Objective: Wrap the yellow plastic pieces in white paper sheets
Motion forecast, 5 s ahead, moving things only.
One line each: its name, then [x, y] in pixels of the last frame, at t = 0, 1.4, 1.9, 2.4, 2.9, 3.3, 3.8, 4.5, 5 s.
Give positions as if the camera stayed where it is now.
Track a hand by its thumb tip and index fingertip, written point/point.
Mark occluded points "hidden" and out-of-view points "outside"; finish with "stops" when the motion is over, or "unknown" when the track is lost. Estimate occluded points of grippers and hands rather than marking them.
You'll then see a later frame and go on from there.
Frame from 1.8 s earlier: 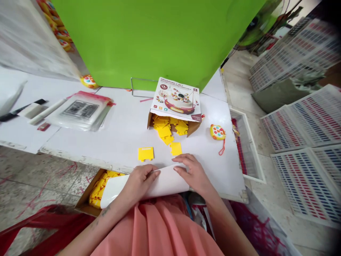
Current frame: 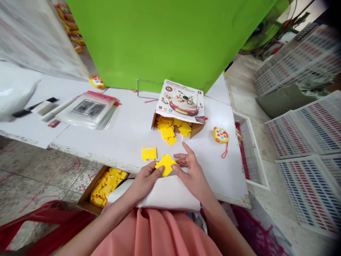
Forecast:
white paper sheet: [163, 193] [163, 193] [163, 193] [163, 193] [163, 193] [163, 193] [163, 193] [154, 191] [162, 184]
yellow plastic piece: [166, 165] [165, 165] [165, 164] [167, 164] [152, 151] [146, 152] [99, 168] hidden hidden
yellow plastic piece: [149, 154] [149, 154] [149, 154] [149, 154] [149, 154] [142, 153] [96, 168] hidden hidden
left hand: [164, 167]/[168, 168] [165, 169]/[167, 172] [166, 171]/[166, 176] [166, 171]/[167, 176] [166, 182]/[170, 185] [165, 182]/[169, 186] [162, 185]/[167, 191] [160, 166]/[164, 163] [158, 170]/[158, 174]
right hand: [174, 167]/[183, 145] [175, 167]/[174, 170] [174, 168]/[174, 170] [170, 170]/[176, 167] [161, 154]/[160, 156] [148, 161]/[145, 148] [115, 162]/[105, 150] [172, 179]/[167, 176] [174, 170]/[169, 166]

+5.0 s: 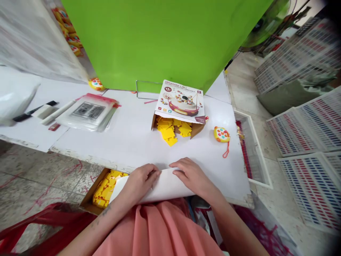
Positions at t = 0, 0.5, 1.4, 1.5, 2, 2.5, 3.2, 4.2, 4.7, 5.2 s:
white paper sheet: [163, 186] [161, 186] [161, 188] [160, 198] stops
yellow plastic piece: [172, 141] [172, 141] [165, 151] [162, 160] [165, 168] [166, 172] [167, 174] [164, 173] [166, 173] hidden
left hand: [159, 172]/[159, 176] [158, 171]/[158, 176] [157, 166]/[159, 160] [158, 167]/[159, 158] [161, 171]/[165, 164] [161, 175]/[165, 166] [161, 172]/[166, 169] [159, 171]/[162, 174] [158, 171]/[164, 168] unknown
right hand: [175, 172]/[170, 168] [173, 169]/[171, 172] [167, 159]/[166, 138] [167, 169]/[163, 148] [171, 161]/[169, 162] [168, 163]/[170, 166] [167, 164]/[169, 166] [165, 164]/[165, 160] [167, 162]/[162, 161] [142, 172]/[135, 160]

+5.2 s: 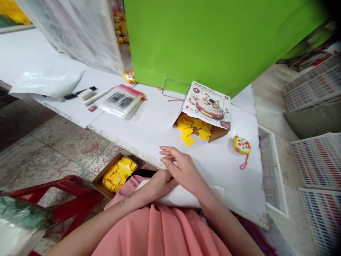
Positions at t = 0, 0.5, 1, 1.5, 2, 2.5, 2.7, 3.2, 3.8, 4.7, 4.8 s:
white paper sheet: [178, 196] [179, 182] [178, 182] [179, 183] [182, 189] stops
yellow plastic piece: [188, 140] [188, 140] [188, 140] [189, 139] [189, 147] [183, 162] [183, 163] [182, 165] stops
right hand: [166, 160]/[162, 148] [186, 169]/[181, 161] [184, 167]/[181, 169] [187, 145]/[191, 139] [198, 148]/[192, 138] [194, 154]/[192, 154] [193, 156]/[191, 157] [190, 158]/[188, 160] [187, 159]/[187, 160] [191, 157]/[187, 149] [190, 157]/[186, 150]

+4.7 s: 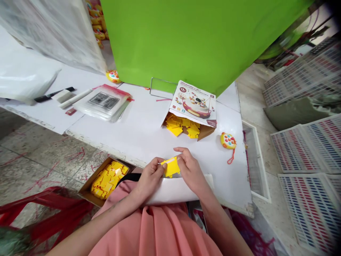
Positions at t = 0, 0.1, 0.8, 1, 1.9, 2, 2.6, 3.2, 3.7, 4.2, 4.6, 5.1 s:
white paper sheet: [173, 191] [173, 191] [173, 191] [168, 187] [163, 182] [163, 181] [167, 179] [171, 178] [168, 191] stops
yellow plastic piece: hidden hidden hidden hidden hidden hidden hidden [183, 131] [168, 163] [167, 165] stops
left hand: [166, 164]/[167, 166] [166, 164]/[167, 165] [163, 167]/[167, 171] [163, 163]/[167, 163] [158, 165]/[160, 169] [158, 165]/[160, 169] [162, 167]/[163, 164] [160, 162]/[163, 157] [166, 164]/[169, 161] [165, 166]/[166, 163] [165, 166]/[164, 164] [164, 166]/[166, 166]
right hand: [179, 158]/[174, 150] [178, 158]/[174, 151] [171, 164]/[164, 158] [177, 173]/[169, 166] [167, 167]/[163, 166] [166, 166]/[164, 164] [175, 145]/[174, 143] [184, 138]/[180, 129] [176, 155]/[172, 144] [176, 161]/[175, 163] stops

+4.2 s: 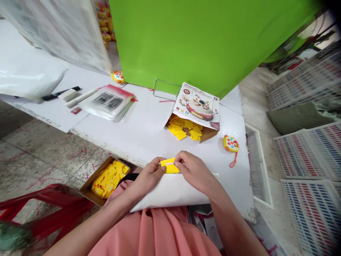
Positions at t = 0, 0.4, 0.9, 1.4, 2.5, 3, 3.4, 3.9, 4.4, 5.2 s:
white paper sheet: [172, 191] [172, 191] [172, 191] [172, 191] [172, 191] [172, 191] [172, 191] [170, 190] [179, 185] [176, 179]
yellow plastic piece: [169, 166] [169, 167] [169, 167] [169, 168] [170, 168] [180, 157] hidden hidden hidden hidden
left hand: [168, 167]/[169, 164] [168, 167]/[167, 165] [167, 167]/[169, 167] [168, 167]/[168, 167] [167, 166]/[168, 166] [166, 167]/[169, 165] [165, 173]/[167, 178] [166, 169]/[169, 169] [167, 171]/[167, 174] [165, 167]/[164, 170]
right hand: [179, 162]/[178, 165] [178, 161]/[177, 164] [178, 161]/[177, 164] [177, 162]/[176, 164] [177, 162]/[177, 154] [189, 152]/[186, 148] [156, 165]/[151, 154] [179, 178]/[172, 174] [181, 170]/[176, 164] [175, 171]/[170, 165]

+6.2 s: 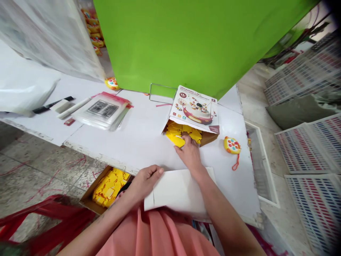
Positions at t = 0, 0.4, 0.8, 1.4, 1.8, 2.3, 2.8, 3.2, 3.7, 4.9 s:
white paper sheet: [177, 191] [178, 214] [178, 214] [178, 214] [178, 214] [178, 214] [178, 214] [178, 214] [178, 214] [174, 200]
yellow plastic piece: [178, 142] [173, 161] [169, 165] [170, 174] [169, 179] [168, 178] [167, 178] [168, 175] [184, 161] hidden
left hand: [163, 170]/[163, 179] [170, 177]/[167, 160] [166, 172]/[170, 173] [168, 175]/[169, 169] [168, 178]/[170, 172] [167, 178]/[169, 173] [166, 175]/[168, 175] [164, 175]/[166, 174] [165, 177]/[167, 172] [160, 179]/[156, 176]
right hand: [177, 147]/[182, 138] [173, 167]/[182, 153] [174, 176]/[185, 154] [182, 172]/[182, 164] [177, 173]/[176, 175] [175, 173]/[175, 175] [171, 172]/[174, 173] [174, 172]/[177, 168] [192, 161]/[187, 154] [169, 177]/[164, 172]

